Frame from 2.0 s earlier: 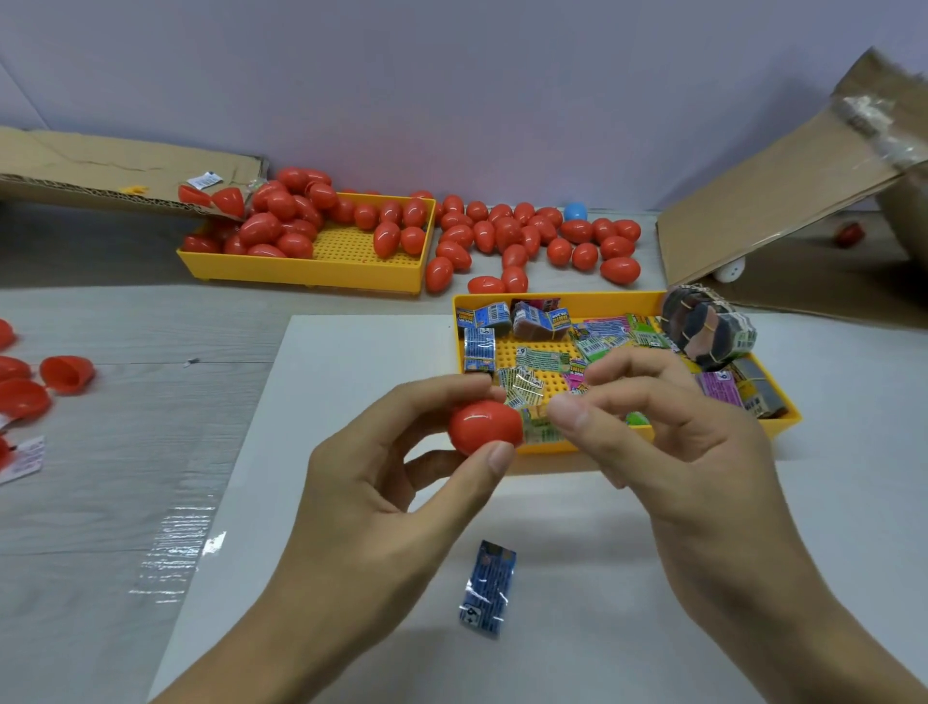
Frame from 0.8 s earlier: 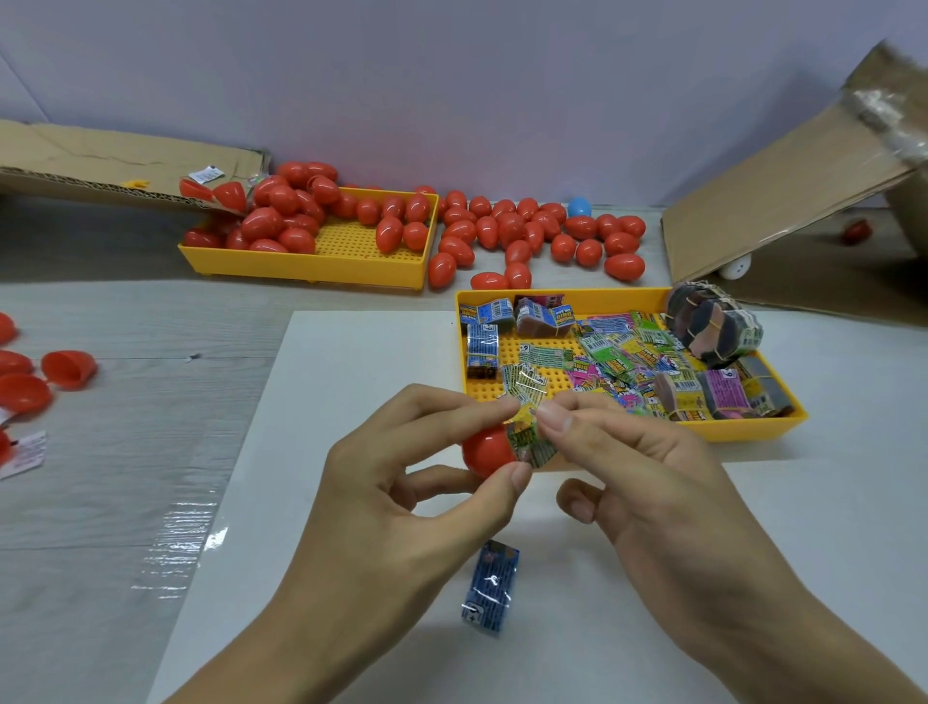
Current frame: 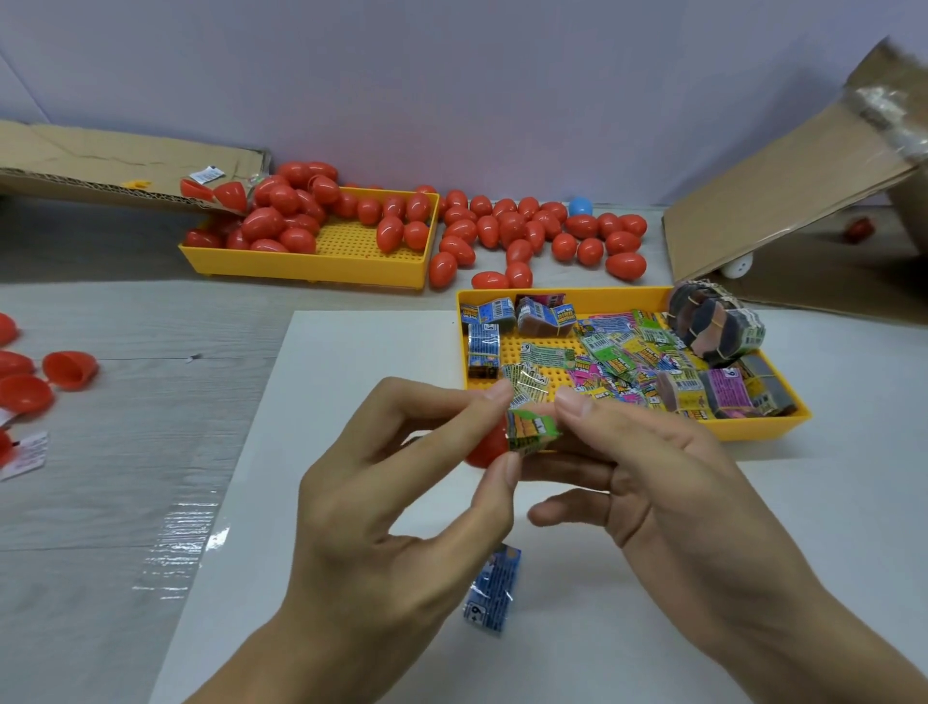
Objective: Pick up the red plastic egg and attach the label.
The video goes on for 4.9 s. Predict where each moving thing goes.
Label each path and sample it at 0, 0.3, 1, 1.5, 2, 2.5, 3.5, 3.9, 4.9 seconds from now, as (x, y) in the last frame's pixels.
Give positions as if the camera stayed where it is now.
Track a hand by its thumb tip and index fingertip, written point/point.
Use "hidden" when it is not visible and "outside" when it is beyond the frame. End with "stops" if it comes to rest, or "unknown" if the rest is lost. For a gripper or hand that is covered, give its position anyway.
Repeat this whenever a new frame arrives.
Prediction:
red plastic egg: (490, 443) (506, 447) (522, 452) (529, 453) (530, 455) (547, 430) (550, 375) outside hidden
green printed sleeve label: (532, 428) (545, 443) (553, 451) (556, 464) (552, 465) (546, 430) (547, 374) outside hidden
left hand: (504, 454)/(489, 362) (519, 464)/(512, 387) (533, 478)/(519, 398) (519, 472)/(532, 397) (535, 486)/(527, 400) (483, 419)/(522, 431) (511, 465)/(477, 340) (488, 483)/(467, 364) unknown
right hand: (562, 397)/(502, 423) (556, 408)/(505, 419) (545, 430)/(501, 431) (543, 430)/(502, 424) (544, 428)/(506, 433) (509, 472)/(555, 375) (571, 403)/(577, 353) outside unknown

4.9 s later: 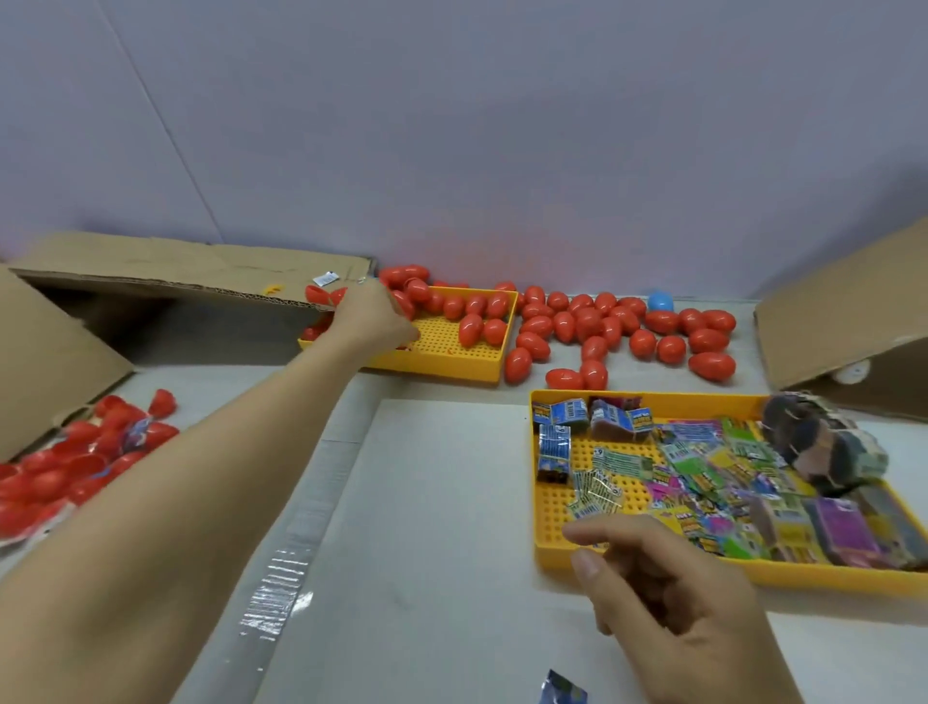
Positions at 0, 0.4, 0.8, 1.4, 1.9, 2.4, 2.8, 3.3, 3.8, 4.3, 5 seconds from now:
red plastic egg: hidden hidden (580, 447) (618, 535) (610, 525) (596, 523) (603, 526) (531, 467) (532, 480) (540, 522) (552, 543)
green printed sleeve label: hidden hidden hidden hidden hidden hidden hidden hidden hidden (628, 562) (620, 545)

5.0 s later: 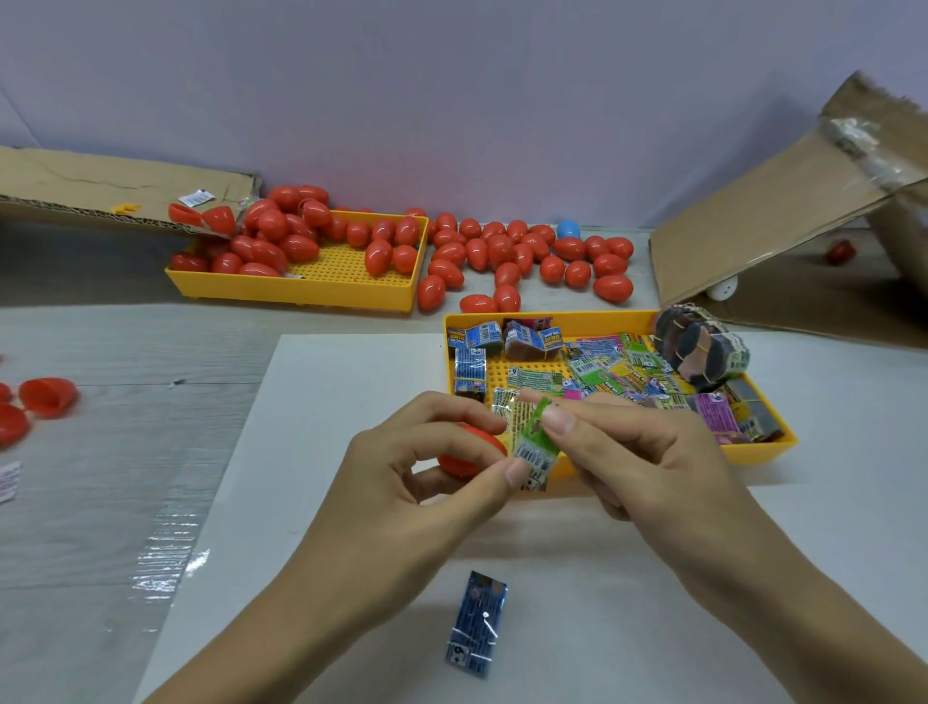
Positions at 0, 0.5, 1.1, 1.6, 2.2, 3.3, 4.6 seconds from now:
red plastic egg: (470, 451) (452, 415) (485, 445) (477, 456) hidden (512, 457) (473, 434)
green printed sleeve label: (535, 444) (554, 452) (541, 450) (518, 468) (502, 481) (499, 502) (539, 438)
yellow printed sleeve label: (522, 421) (507, 541) stops
left hand: (533, 471)/(520, 484) (527, 449)/(515, 437) (531, 485)/(526, 484) (516, 478)/(535, 499) (472, 473)/(499, 497) (487, 488)/(513, 430) (539, 471)/(536, 467)
right hand: (551, 421)/(512, 420) (568, 420)/(594, 493) (538, 460)/(551, 492) (544, 496)/(490, 416) (536, 554)/(520, 503) (523, 520)/(529, 525) (580, 430)/(540, 458)

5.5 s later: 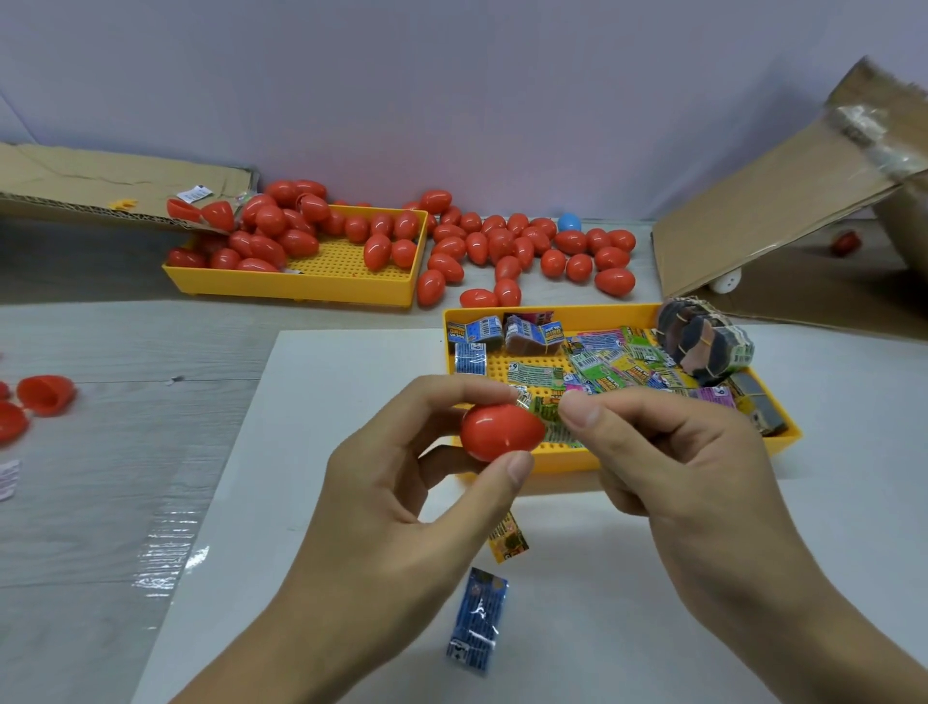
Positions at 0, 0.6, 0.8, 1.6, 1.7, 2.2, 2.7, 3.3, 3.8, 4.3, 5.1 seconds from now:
red plastic egg: (502, 431) (495, 433) (497, 432) (499, 441) (497, 440) (511, 450) (529, 457) (527, 444) (529, 449) (543, 461) (537, 449)
green printed sleeve label: (552, 421) (548, 434) (545, 435) (545, 437) (543, 436) (559, 444) (574, 466) (564, 462) (562, 470) (550, 468) (536, 449)
left hand: (529, 466)/(520, 395) (529, 464)/(522, 389) (529, 463)/(526, 375) (518, 460)/(502, 372) (516, 462)/(500, 377) (526, 467)/(511, 395) (545, 481)/(536, 407) (526, 472)/(524, 393) (538, 475)/(537, 377) (533, 469)/(547, 387) (505, 431)/(540, 429)
right hand: (566, 404)/(556, 439) (564, 414)/(555, 473) (561, 415)/(552, 473) (581, 389)/(526, 452) (577, 383)/(516, 436) (567, 415)/(578, 414) (540, 446)/(527, 428) (548, 422)/(520, 440) (555, 430)/(510, 438) (553, 428)/(510, 441) (511, 491)/(521, 415)

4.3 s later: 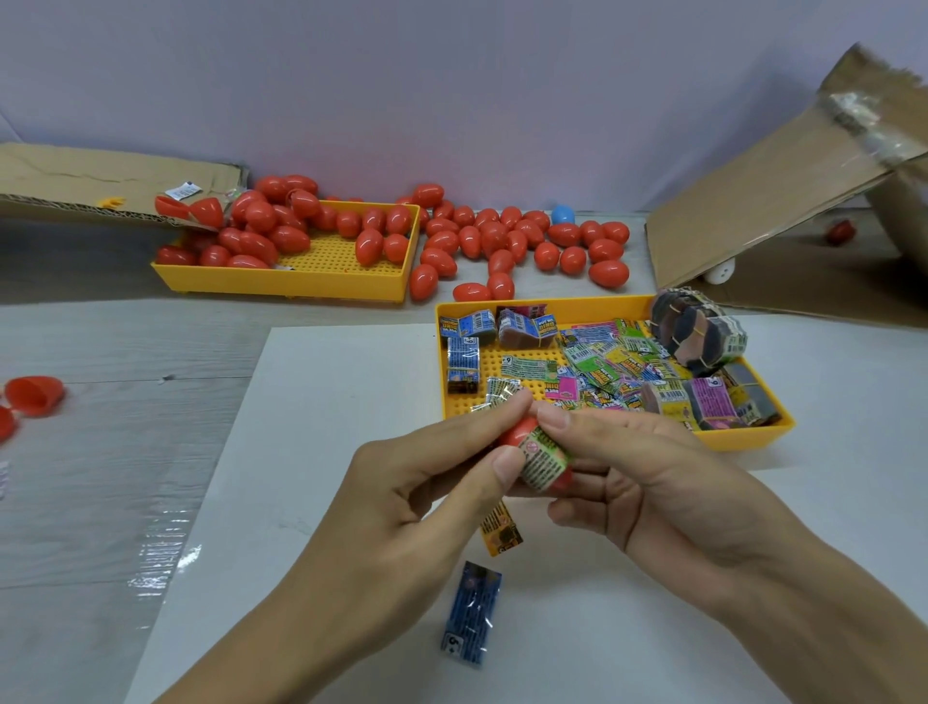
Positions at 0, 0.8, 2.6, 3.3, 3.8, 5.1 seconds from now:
green printed sleeve label: (541, 460) (526, 441) hidden hidden hidden hidden
red plastic egg: (368, 245) (368, 245) (368, 245) (387, 224) (401, 207) (511, 425)
left hand: (524, 461)/(537, 379) (494, 424)/(531, 421) (509, 427)/(493, 376) (386, 252)/(396, 239) (408, 221)/(384, 171) (470, 407)/(520, 424)
right hand: (543, 420)/(501, 434) (502, 483)/(511, 407) outside (560, 424)/(527, 374) (616, 359)/(604, 336) (540, 453)/(524, 401)

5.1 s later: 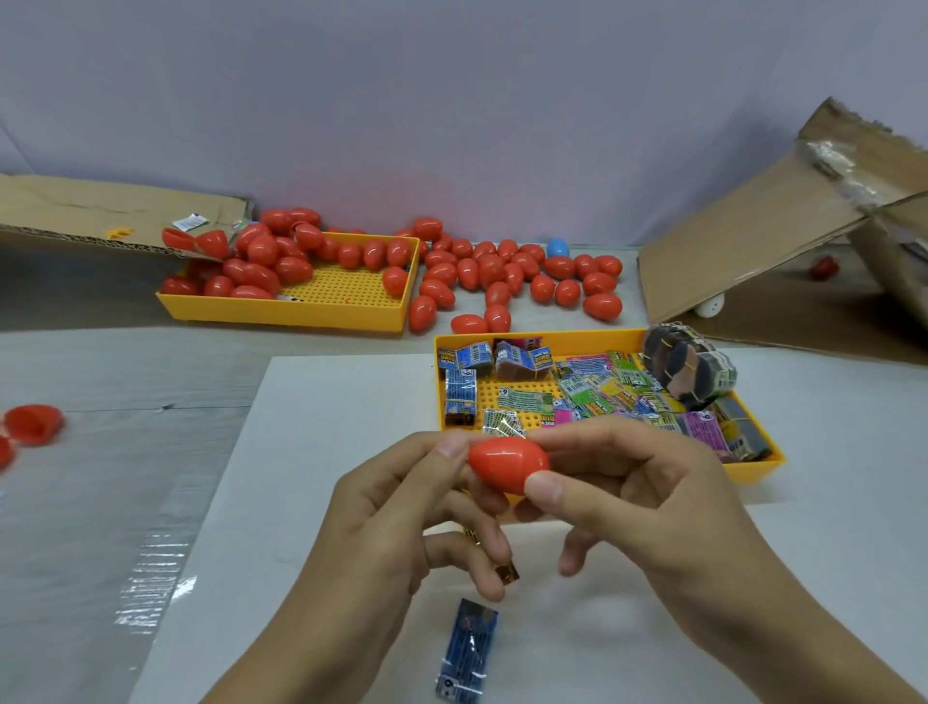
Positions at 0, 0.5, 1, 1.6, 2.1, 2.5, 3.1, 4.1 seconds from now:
red plastic egg: (508, 464) (509, 475) (523, 477) (488, 483) (511, 475) (431, 416) (414, 468) (435, 501)
yellow printed sleeve label: (500, 566) (500, 566) (500, 566) (500, 566) (500, 566) (484, 546) (508, 502) (508, 457)
left hand: (468, 446)/(516, 462) (498, 474)/(506, 451) (524, 526)/(521, 444) (527, 515)/(509, 387) (536, 525)/(521, 441) (467, 458)/(423, 394) (454, 496)/(468, 468) (523, 497)/(510, 496)
right hand: (536, 492)/(520, 439) (540, 505)/(525, 447) (559, 454)/(529, 465) (536, 479)/(500, 475) (544, 483)/(524, 453) (474, 595)/(464, 533) (522, 506)/(491, 505) (578, 466)/(538, 460)

